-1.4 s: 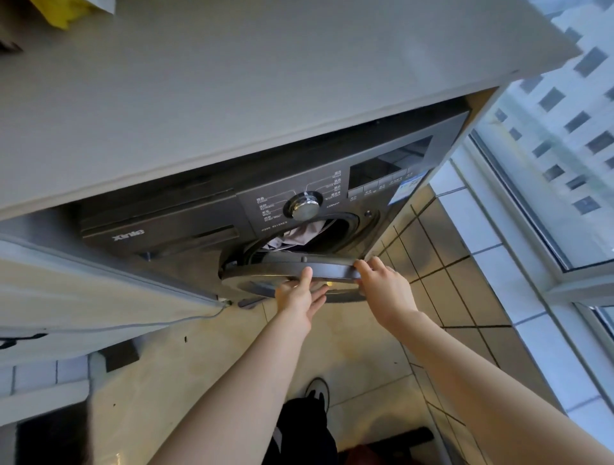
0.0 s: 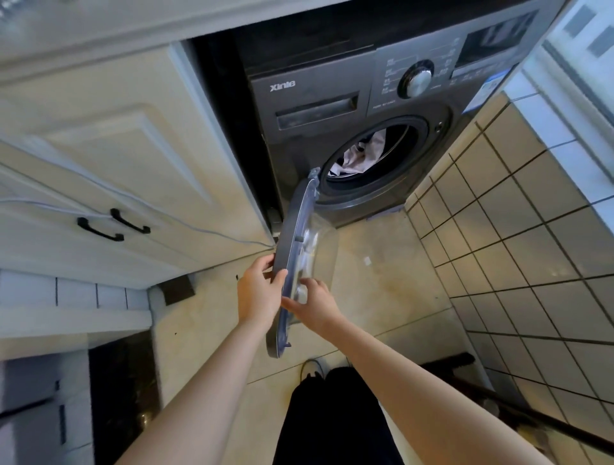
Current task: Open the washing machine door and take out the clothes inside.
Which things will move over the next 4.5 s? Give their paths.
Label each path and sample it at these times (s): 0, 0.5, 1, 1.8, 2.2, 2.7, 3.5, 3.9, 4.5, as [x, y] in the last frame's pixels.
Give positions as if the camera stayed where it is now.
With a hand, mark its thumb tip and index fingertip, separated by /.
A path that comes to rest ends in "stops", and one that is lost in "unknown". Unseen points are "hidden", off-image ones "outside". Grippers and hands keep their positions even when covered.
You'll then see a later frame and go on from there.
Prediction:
round washing machine door: [299, 264] [305, 272] [288, 251] stops
pale pink sheet with navy trim: [359, 156] [359, 156] [359, 156] [352, 143] [348, 139] [364, 162] [368, 173] [361, 170] [410, 196]
left hand: [283, 268]/[274, 252] [314, 225]/[316, 201] [363, 202]/[366, 192] [338, 175]/[336, 156] [335, 169]/[336, 168] [361, 193]/[346, 168] [356, 198]/[354, 201] [358, 206]/[357, 209] [368, 197]/[368, 198]
right hand: [279, 297]/[301, 275] [347, 265]/[357, 250] [403, 211]/[404, 198] [363, 168]/[357, 147] [359, 165]/[350, 158] [385, 182]/[373, 173] [384, 164]/[397, 186] [359, 182]/[366, 187] [408, 196]/[410, 201]

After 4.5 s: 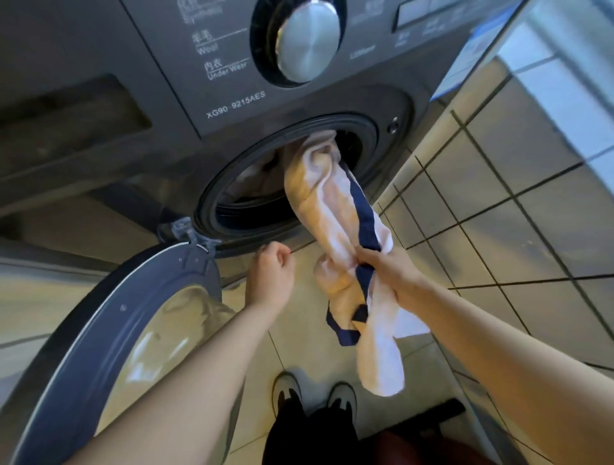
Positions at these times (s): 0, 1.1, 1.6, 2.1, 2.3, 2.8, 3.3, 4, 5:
pale pink sheet with navy trim: [353, 254] [328, 263] [287, 315] [266, 337] [270, 349] [302, 315] [297, 323] [263, 375] [261, 367]
left hand: [288, 253]/[291, 252] [348, 274]/[335, 285] [306, 334]/[302, 312] [291, 407]/[277, 373] [273, 411]/[276, 366] [255, 372]/[266, 327] [322, 375]/[270, 327] [270, 444]/[266, 414] [224, 450]/[209, 451]
right hand: [351, 250]/[358, 253] [354, 361]/[332, 308] [352, 312]/[307, 255] [310, 322]/[255, 302] [325, 307]/[309, 300] [344, 295]/[347, 279] [341, 364]/[321, 330] [340, 411]/[286, 332] [314, 319]/[291, 306]

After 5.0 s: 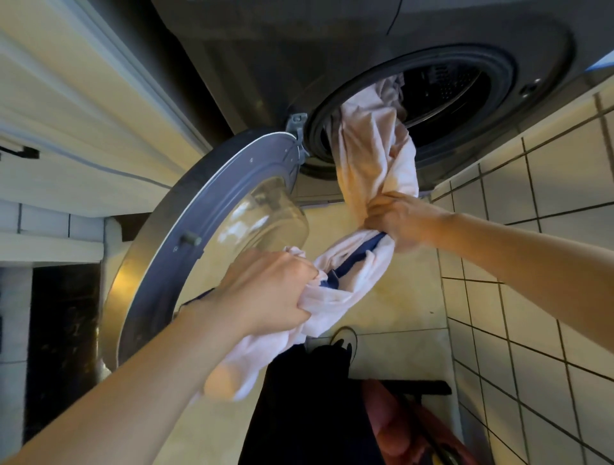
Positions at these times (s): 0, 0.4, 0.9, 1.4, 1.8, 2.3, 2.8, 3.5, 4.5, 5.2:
pale pink sheet with navy trim: [345, 249] [361, 238] [351, 236] [348, 241] [343, 241] [336, 239] [321, 238] [354, 234] [349, 239] [341, 241]
left hand: [300, 295]/[293, 289] [306, 287]/[317, 274] [329, 273]/[317, 254] [336, 284]/[319, 215] [356, 306]/[336, 226] [319, 294]/[320, 254] [305, 282]/[300, 243] [320, 254]/[309, 255] [330, 278]/[340, 262] [312, 256]/[317, 261]
right hand: [376, 246]/[358, 228] [395, 249]/[380, 220] [362, 282]/[358, 247] [339, 281]/[346, 241] [344, 277]/[362, 242] [358, 285]/[333, 227] [348, 228]/[330, 212] [400, 244]/[381, 183] [337, 267]/[366, 234] [381, 276]/[349, 222]

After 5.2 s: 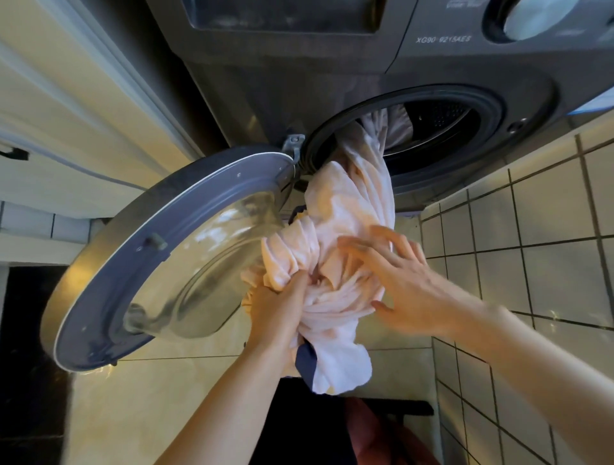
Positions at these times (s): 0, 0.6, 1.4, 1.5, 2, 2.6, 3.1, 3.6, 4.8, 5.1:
pale pink sheet with navy trim: [331, 264] [318, 256] [349, 235] [346, 238] [344, 235] [326, 253] [324, 247] [304, 246] [304, 261] [309, 279]
left hand: [302, 277]/[307, 282] [316, 273]/[312, 272] [320, 232]/[301, 227] [323, 233]/[299, 220] [345, 247]/[309, 222] [363, 231]/[302, 229] [319, 261]/[314, 247] [287, 254]/[275, 236] [270, 258]/[260, 247] [281, 272]/[235, 242]
right hand: [369, 300]/[340, 246] [344, 259]/[315, 198] [413, 227]/[421, 179] [412, 267]/[393, 200] [378, 248]/[384, 212] [343, 290]/[370, 253] [329, 319]/[335, 271] [381, 279]/[347, 213] [440, 248]/[425, 210] [471, 250]/[497, 191]

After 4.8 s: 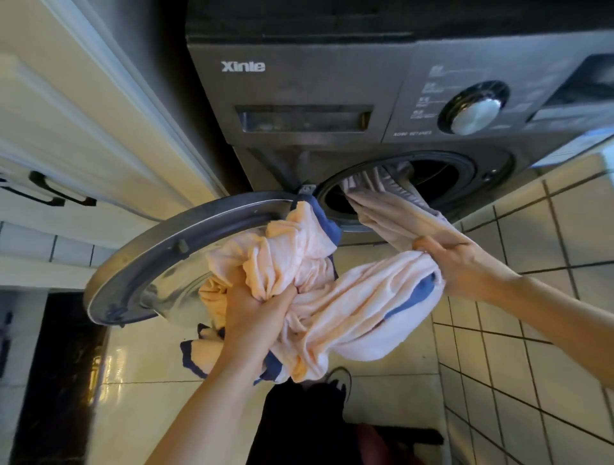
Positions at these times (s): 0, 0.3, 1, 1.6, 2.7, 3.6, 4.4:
pale pink sheet with navy trim: [317, 288] [322, 301] [240, 337] [216, 340] [147, 299] [138, 275] [39, 398]
left hand: [292, 286]/[285, 277] [303, 296]/[267, 274] [248, 305]/[185, 270] [287, 325]/[201, 239] [107, 304]/[54, 275] [30, 264]/outside [1, 402]/outside
right hand: [427, 277]/[414, 246] [441, 280]/[458, 237] [359, 348]/[301, 322] [285, 305]/[290, 204] [325, 287]/[285, 188] [325, 240]/[329, 245] [350, 330]/[228, 306]

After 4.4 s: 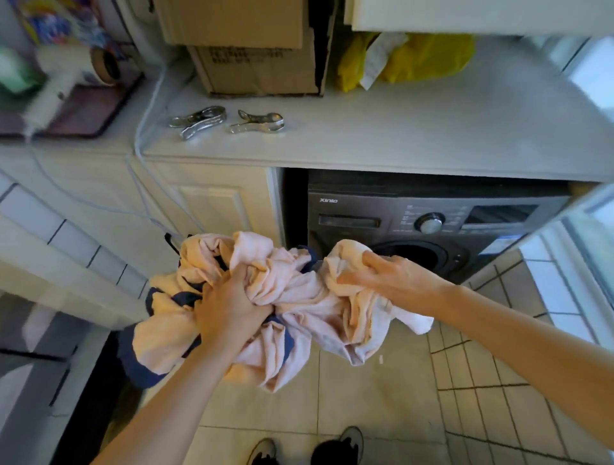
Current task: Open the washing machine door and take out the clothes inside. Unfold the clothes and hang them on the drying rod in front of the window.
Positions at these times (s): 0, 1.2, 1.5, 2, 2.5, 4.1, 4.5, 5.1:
pale pink sheet with navy trim: [278, 302] [366, 225] outside hidden hidden hidden hidden hidden
left hand: [270, 301]/[254, 278] [372, 156]/[343, 81] unknown
right hand: [375, 296]/[342, 275] outside/[542, 186] unknown

